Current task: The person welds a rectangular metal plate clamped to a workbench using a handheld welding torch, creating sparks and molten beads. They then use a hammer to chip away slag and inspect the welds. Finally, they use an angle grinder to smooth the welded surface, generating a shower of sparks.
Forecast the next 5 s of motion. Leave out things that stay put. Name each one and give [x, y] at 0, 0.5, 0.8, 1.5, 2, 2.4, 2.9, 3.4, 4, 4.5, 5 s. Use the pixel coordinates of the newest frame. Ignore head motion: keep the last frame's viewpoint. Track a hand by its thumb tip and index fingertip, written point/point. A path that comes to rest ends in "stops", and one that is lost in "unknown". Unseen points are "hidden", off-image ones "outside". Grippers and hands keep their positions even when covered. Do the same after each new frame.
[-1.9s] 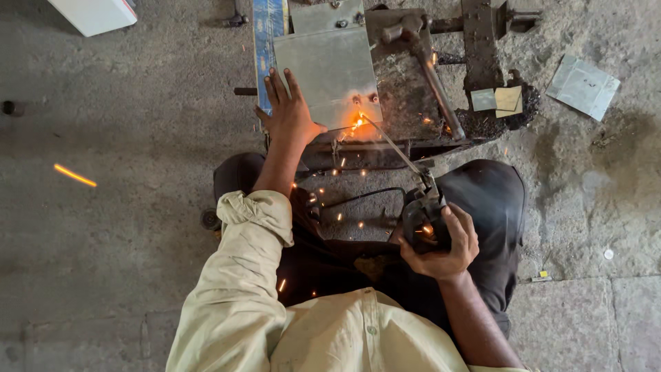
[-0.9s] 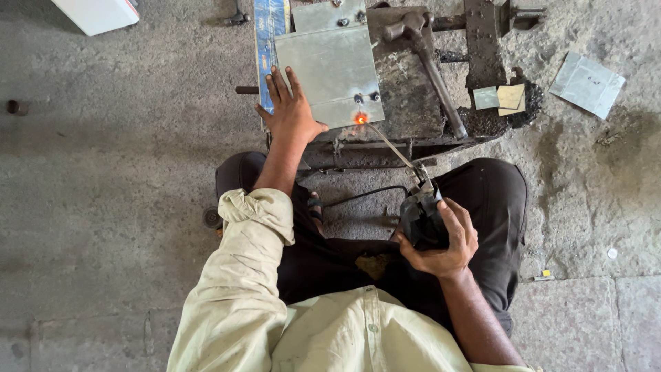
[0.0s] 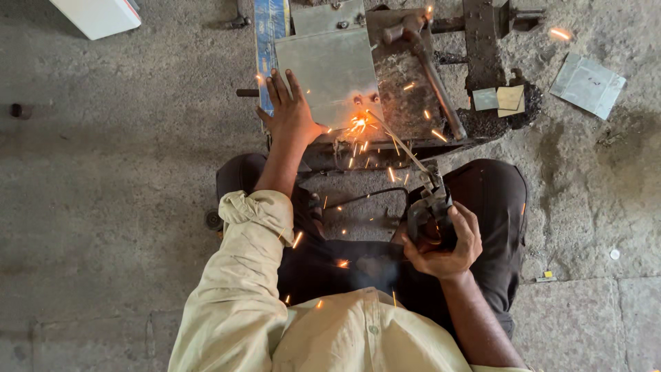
large rectangular metal plate: [329, 71] [333, 68] [339, 76] [347, 89] [350, 96] [349, 100] [337, 94] [333, 90] [337, 86] [337, 81] [334, 78]
black welding electrode holder: [432, 212] [570, 211] [583, 231] [590, 284] stops
large steel hammer: [427, 67] [427, 67] [427, 67] [427, 67] [439, 95] [451, 178] [414, 201] [334, 178] [338, 155] [314, 153] [310, 148]
left hand: [328, 132]/[286, 70] [329, 131]/[284, 69] [332, 111]/[277, 57] [327, 101]/[288, 58] [329, 106]/[296, 60] [325, 103]/[292, 59] [309, 69]/[284, 61] [321, 59]/[279, 62] [320, 56]/[285, 59] [318, 53]/[285, 57] [317, 50]/[283, 54]
right hand: [407, 232]/[453, 208] [548, 222]/[590, 203] [630, 266]/[605, 229] [521, 177]/[530, 164] [462, 150]/[463, 133] [434, 203]/[452, 180] [420, 198]/[414, 199] [404, 204]/[420, 177] [424, 163]/[422, 171] [408, 158]/[421, 154] [401, 156]/[408, 157]

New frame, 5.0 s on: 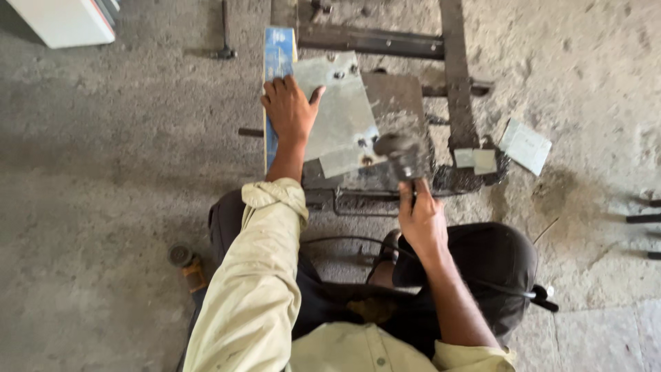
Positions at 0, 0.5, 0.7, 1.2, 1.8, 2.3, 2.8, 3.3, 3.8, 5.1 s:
large rectangular metal plate: [336, 115] [336, 120] [336, 119] [334, 120] [333, 122] [330, 119] [329, 118] [328, 111] [318, 103] [321, 137]
large steel hammer: [407, 169] [387, 160] [409, 152] [416, 146] [422, 145] [383, 155] [408, 154] [387, 173] [422, 153] [429, 152]
left hand: [323, 88]/[290, 87] [323, 94]/[292, 93] [322, 93]/[291, 93] [321, 92]/[288, 90] [316, 96]/[283, 93] [316, 92]/[284, 92] [314, 87]/[283, 87] [313, 87]/[282, 87] [276, 102]/[268, 97] [297, 167]/[273, 160]
right hand: [401, 187]/[404, 189] [402, 169]/[406, 168] [402, 170]/[406, 168] [410, 162]/[414, 163] [415, 163]/[420, 165] [387, 166]/[397, 165] [409, 164]/[415, 165] [395, 187]/[404, 183] [427, 167]/[434, 169] [485, 174]/[491, 153]

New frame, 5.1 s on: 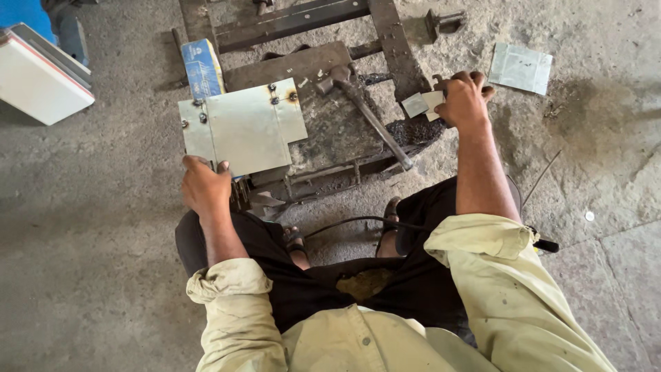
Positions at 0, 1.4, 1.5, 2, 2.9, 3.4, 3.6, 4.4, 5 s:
left hand: [228, 163]/[202, 164] [246, 165]/[201, 150] [246, 165]/[200, 149] [248, 166]/[203, 150] [248, 166]/[208, 149] stops
right hand: [437, 112]/[438, 88] [300, 160]/[303, 144] [302, 157]/[304, 144] [304, 154]/[307, 141] [304, 158]/[304, 145] [303, 157]/[304, 145] [303, 155]/[306, 145] [304, 153]/[312, 141] [307, 153]/[306, 148]

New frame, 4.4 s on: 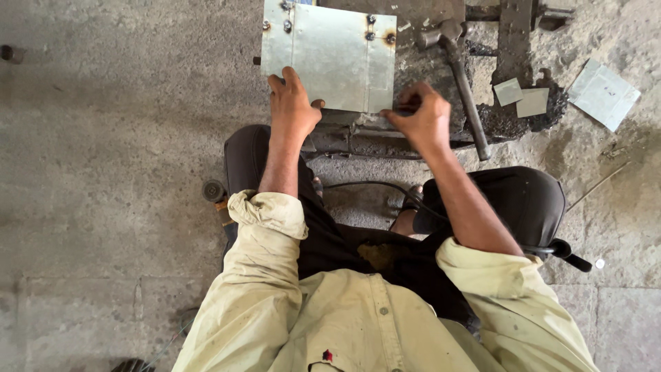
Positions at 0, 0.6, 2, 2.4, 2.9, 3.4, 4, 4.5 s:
black welding electrode holder: [569, 255] [569, 255] [563, 249] [633, 235] [625, 178] [607, 164] [591, 126] [576, 122]
right hand: [390, 110]/[405, 100] [390, 111]/[392, 105] [567, 253]/[529, 246] [606, 248]/[609, 235] [560, 170]/[660, 170] [553, 167]/[637, 160] [529, 140]/[625, 116] [526, 139]/[609, 119]

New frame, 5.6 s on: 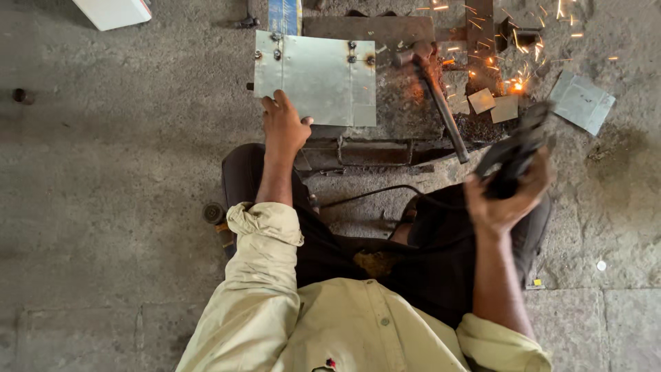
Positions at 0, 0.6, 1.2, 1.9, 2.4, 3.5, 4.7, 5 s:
black welding electrode holder: [513, 157] [417, 177] [417, 177] [415, 176] [457, 176] [420, 198] [444, 186] [438, 182]
right hand: [472, 172]/[544, 151] [399, 198]/[437, 160] [398, 199]/[435, 160] [398, 198]/[435, 158] [423, 198]/[485, 167] [403, 220]/[438, 188] [415, 203]/[468, 171] [410, 201]/[458, 168]

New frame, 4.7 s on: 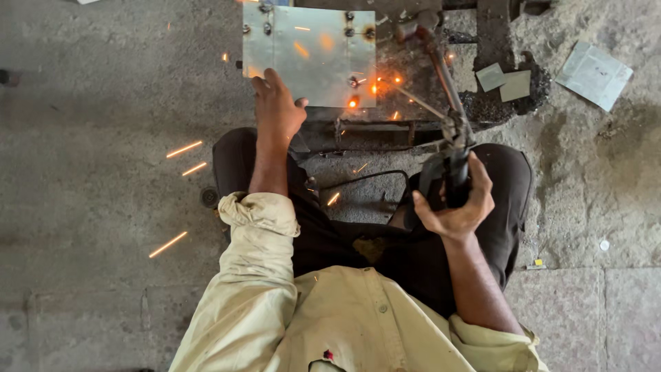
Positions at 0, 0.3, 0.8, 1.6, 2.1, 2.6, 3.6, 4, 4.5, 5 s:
large rectangular metal plate: [309, 56] [309, 56] [310, 56] [308, 57] [312, 53] [314, 57] [315, 56] [318, 55] [319, 60] [323, 58]
black welding electrode holder: [450, 174] [445, 169] [439, 167] [435, 165] [493, 172] [572, 222] [568, 249] stops
large steel hammer: [442, 70] [442, 70] [442, 70] [442, 70] [442, 70] [442, 70] [431, 114] [458, 97] [393, 102] [447, 95]
left hand: [304, 102]/[271, 76] [303, 102]/[270, 75] [304, 101]/[269, 71] [305, 100]/[272, 74] [305, 98]/[272, 71] [310, 101]/[276, 72] [310, 101]/[283, 76] [312, 101]/[285, 76] stops
right hand: [418, 190]/[475, 157] [412, 188]/[464, 153] [409, 187]/[461, 153] [408, 184]/[459, 152] [464, 183]/[527, 159] [608, 236]/[574, 220] [442, 148]/[449, 140] [443, 148]/[443, 143] [411, 152]/[419, 145] [443, 140]/[441, 137]

